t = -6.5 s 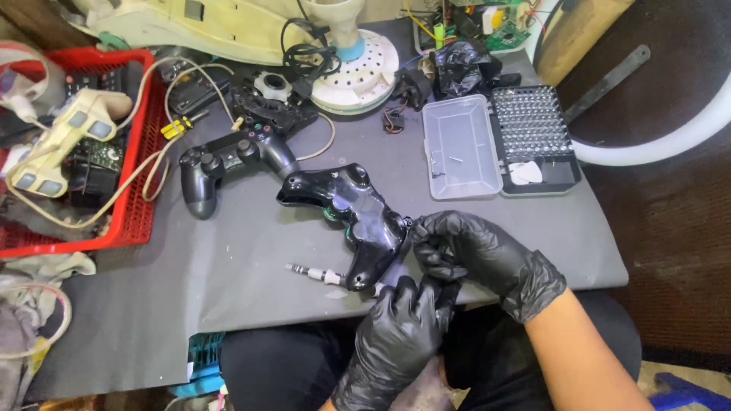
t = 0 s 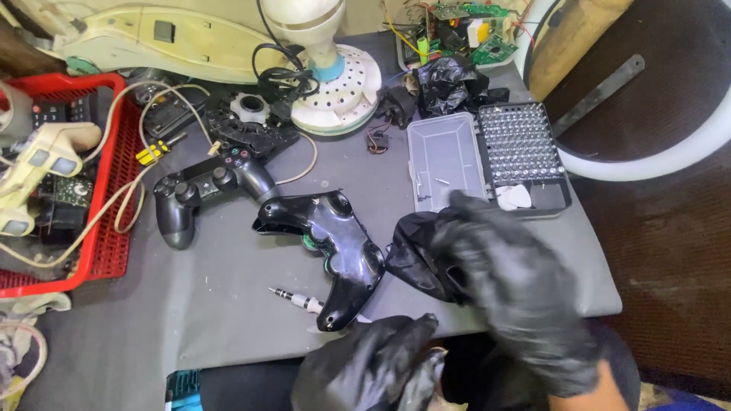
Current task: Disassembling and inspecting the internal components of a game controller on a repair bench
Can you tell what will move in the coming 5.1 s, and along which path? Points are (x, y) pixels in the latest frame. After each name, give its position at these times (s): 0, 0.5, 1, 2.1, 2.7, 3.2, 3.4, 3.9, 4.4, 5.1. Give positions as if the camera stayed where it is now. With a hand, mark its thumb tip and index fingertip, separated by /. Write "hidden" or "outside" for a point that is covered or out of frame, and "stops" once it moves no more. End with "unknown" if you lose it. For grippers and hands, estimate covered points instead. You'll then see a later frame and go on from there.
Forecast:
glossy black game controller with green circuit board: (335, 243) (335, 243) (335, 243) (317, 251) (323, 251) stops
black controller back shell with blue battery: (337, 240) (337, 240) (337, 240) (319, 240) (327, 223) (330, 206) (328, 205) (309, 199) (308, 194) (313, 190)
black cloth: (420, 253) (443, 278) (497, 258) stops
right hand: (468, 246)/(450, 225) (430, 249)/(420, 230) (446, 335)/(393, 267) (369, 218)/(367, 204) (384, 207)/(372, 201) (401, 215)/(388, 195) (401, 218)/(392, 195) (375, 207)/(379, 207) (362, 200)/(361, 195) (353, 187)/(366, 200)

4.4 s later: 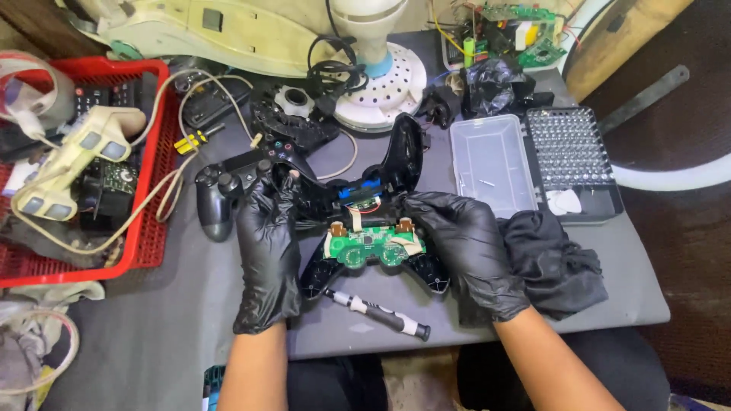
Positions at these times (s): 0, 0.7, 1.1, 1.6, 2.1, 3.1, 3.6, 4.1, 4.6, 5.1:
left hand: (298, 172)/(287, 159) (304, 172)/(293, 165) (304, 168)/(292, 162) (310, 175)/(294, 166) (315, 176)/(295, 165) (319, 181)/(302, 173) (322, 184)/(304, 174) (318, 185)/(301, 179) (322, 186)/(307, 180) (303, 175)/(286, 168)
right hand: (407, 199)/(405, 193) (403, 184)/(412, 198) (408, 180)/(403, 194) (397, 182)/(405, 188) (404, 180)/(404, 183) (402, 187)/(404, 180) (400, 182)/(405, 178) (403, 184)/(404, 180) (397, 185)/(399, 182) (400, 198)/(399, 185)

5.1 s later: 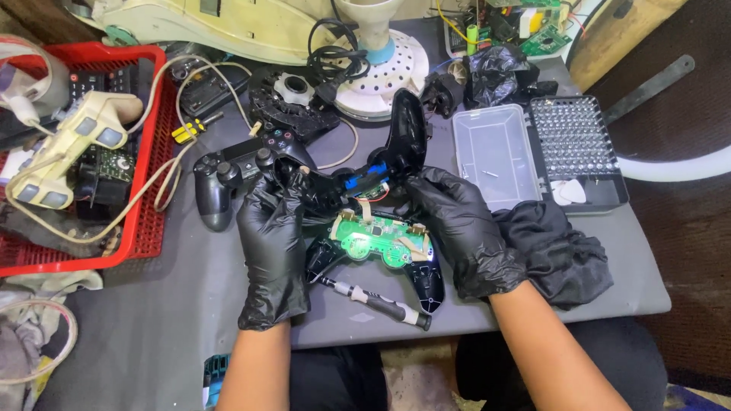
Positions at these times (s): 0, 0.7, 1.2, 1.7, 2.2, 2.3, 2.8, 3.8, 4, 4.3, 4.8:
left hand: (303, 164)/(286, 158) (304, 167)/(290, 162) (309, 164)/(299, 161) (313, 165)/(296, 161) (301, 177)/(287, 159) (298, 178)/(285, 159) (298, 175)/(284, 159) (301, 166)/(287, 161) (301, 172)/(286, 162) (300, 180)/(278, 158) (308, 168)/(290, 158)
right hand: (402, 188)/(401, 176) (398, 185)/(401, 176) (398, 174)/(398, 171) (406, 188)/(401, 172) (424, 181)/(410, 162) (425, 176)/(409, 161) (414, 188)/(405, 174) (394, 205)/(399, 181) (401, 204)/(399, 182) (406, 187)/(403, 173) (400, 189)/(400, 176)

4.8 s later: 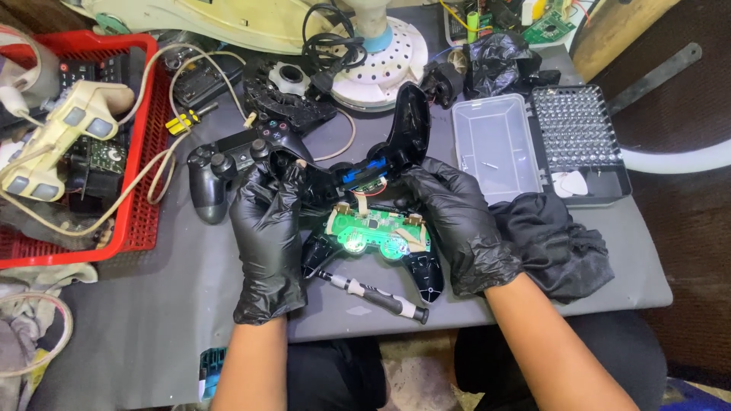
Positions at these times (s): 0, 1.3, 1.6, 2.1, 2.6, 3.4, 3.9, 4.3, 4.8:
right hand: (397, 181)/(398, 168) (405, 180)/(400, 165) (403, 174)/(400, 163) (388, 181)/(390, 162) (404, 179)/(406, 173) (373, 206)/(372, 186) (388, 211)/(387, 178) (415, 200)/(415, 167) (423, 192)/(428, 155)

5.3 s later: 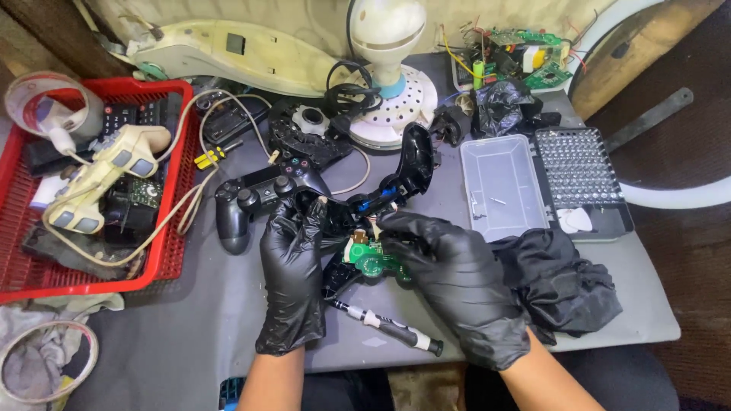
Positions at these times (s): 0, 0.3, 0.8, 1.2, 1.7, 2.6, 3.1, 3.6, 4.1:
glossy black game controller with green circuit board: (379, 260) (369, 257) (366, 255) (364, 249) (364, 247) (364, 244) (369, 236) (385, 238) (386, 236)
black controller back shell with blue battery: (375, 201) (376, 198) (373, 196) (374, 194) (369, 191) (371, 187) (373, 180) (392, 180) (389, 173)
left hand: (322, 198)/(308, 191) (322, 198)/(309, 190) (323, 200)/(307, 194) (317, 208)/(303, 187) (318, 207)/(304, 187) (317, 205)/(307, 186) (324, 190)/(313, 182) (344, 178)/(330, 175) (334, 168)/(325, 165)
right hand: (381, 242)/(378, 222) (368, 231)/(361, 216) (365, 228)/(361, 213) (360, 224)/(360, 213) (362, 217)/(361, 211) (363, 218)/(359, 206) (374, 206)/(369, 200) (390, 205)/(385, 197) (392, 202)/(388, 189)

